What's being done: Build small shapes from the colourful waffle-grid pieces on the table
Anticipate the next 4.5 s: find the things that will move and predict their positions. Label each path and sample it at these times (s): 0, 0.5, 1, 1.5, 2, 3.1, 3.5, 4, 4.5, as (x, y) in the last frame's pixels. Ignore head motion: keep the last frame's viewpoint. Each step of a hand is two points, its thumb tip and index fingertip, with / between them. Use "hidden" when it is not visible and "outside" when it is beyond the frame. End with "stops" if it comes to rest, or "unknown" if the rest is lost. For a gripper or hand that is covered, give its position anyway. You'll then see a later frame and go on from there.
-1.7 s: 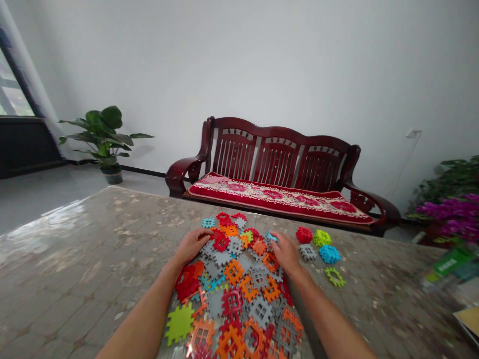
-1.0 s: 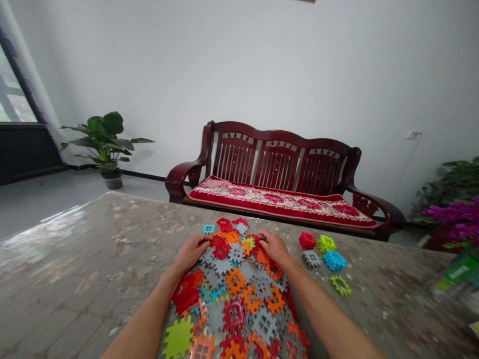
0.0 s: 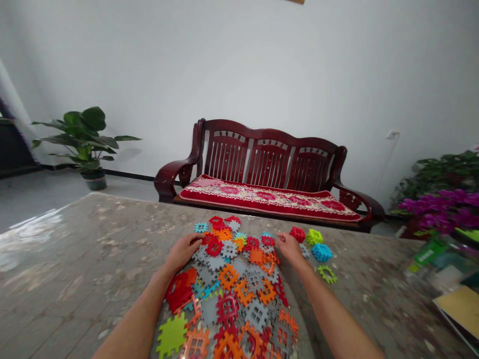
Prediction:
red waffle piece: (268, 241) (266, 240) (296, 230) stops
left hand: (201, 241)/(205, 238) (201, 240)/(205, 239) (202, 241)/(205, 238) (202, 241)/(204, 238) (202, 240)/(205, 239) (219, 226)/(219, 222) (236, 220)/(234, 218) (248, 224)/(249, 226) (181, 233)/(183, 232)
right hand: (277, 241)/(275, 236) (263, 241)/(272, 234) (294, 233)/(302, 224) (297, 232)/(307, 225) (278, 239)/(275, 234) (280, 245)/(275, 244) stops

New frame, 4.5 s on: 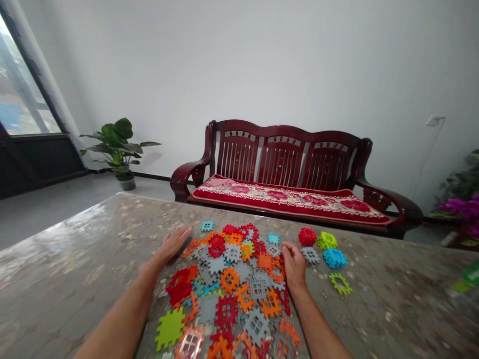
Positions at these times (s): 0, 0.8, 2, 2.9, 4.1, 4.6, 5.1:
red waffle piece: (260, 248) (260, 246) (262, 250) (293, 234) (307, 236) stops
left hand: (189, 231)/(192, 230) (195, 240)/(197, 234) (198, 239)/(202, 232) (199, 239)/(202, 232) stops
right hand: (284, 247)/(281, 245) (259, 255)/(258, 237) (263, 255)/(265, 236) (293, 241)/(292, 222) (271, 247)/(267, 237) (261, 256)/(252, 241) (249, 239)/(241, 223)

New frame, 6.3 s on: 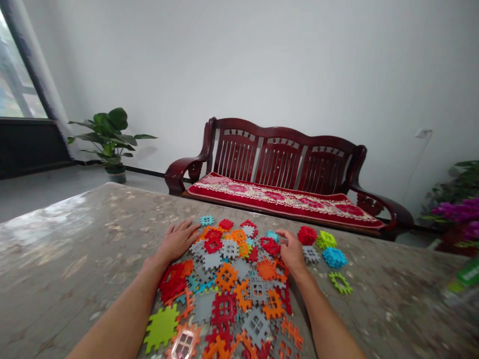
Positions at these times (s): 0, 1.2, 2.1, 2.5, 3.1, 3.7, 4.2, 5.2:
red waffle piece: (271, 246) (274, 246) (280, 249) (280, 247) (282, 242) (309, 230) stops
right hand: (283, 246)/(274, 233) (272, 249)/(273, 235) (287, 240)/(285, 230) (276, 254)/(277, 237) (278, 252)/(276, 232) (310, 235)/(307, 217) (310, 236)/(306, 219) (262, 248)/(260, 235)

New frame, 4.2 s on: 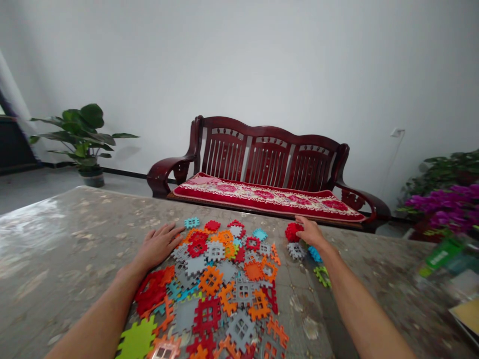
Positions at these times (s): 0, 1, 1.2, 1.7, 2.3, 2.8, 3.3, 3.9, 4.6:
red waffle piece: (253, 243) (251, 242) (250, 241) (288, 226) (296, 229) stops
right hand: (297, 233)/(293, 217) (249, 248)/(247, 235) (249, 248)/(245, 236) (285, 229)/(282, 220) (299, 235)/(295, 220) (290, 232)/(285, 222) (237, 260)/(233, 238) (249, 253)/(244, 244) (203, 285)/(201, 255)

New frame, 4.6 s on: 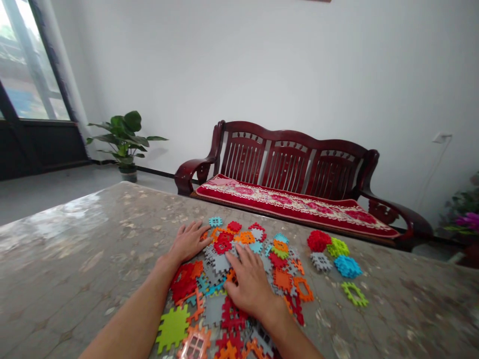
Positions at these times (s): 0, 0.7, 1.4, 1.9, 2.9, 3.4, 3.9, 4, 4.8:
pile of colourful waffle pieces: (234, 293) (238, 290) (236, 288) (236, 284) (240, 286) (241, 290) (242, 300) (244, 301) (255, 308)
left hand: (210, 238)/(210, 227) (219, 239)/(221, 235) (219, 244)/(223, 239) (210, 237)/(214, 230) (227, 240)/(229, 233) (222, 230)/(226, 223) (221, 226)/(219, 217) (224, 224)/(225, 219) (235, 220)/(238, 224)
right hand: (228, 282)/(226, 253) (271, 253)/(266, 249) (245, 275)/(237, 265) (254, 266)/(248, 265) (281, 264)/(279, 252) (291, 271)/(285, 262) (293, 269)/(289, 260) (293, 269)/(288, 261) (296, 267)/(288, 260)

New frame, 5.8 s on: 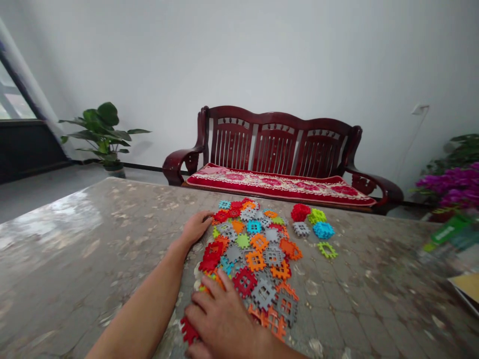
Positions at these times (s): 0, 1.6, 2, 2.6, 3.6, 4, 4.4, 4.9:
pile of colourful waffle pieces: (249, 261) (249, 255) (250, 255) (248, 255) (245, 248) (244, 242) (241, 239) (240, 236)
left hand: (212, 219)/(216, 216) (260, 339)/(264, 282) (258, 333)/(267, 284) (264, 336)/(270, 278) (253, 339)/(268, 285) (247, 316)/(260, 288) (228, 303)/(244, 282) (222, 277)/(228, 269)
right hand: (181, 358)/(190, 318) (282, 287)/(284, 280) unknown

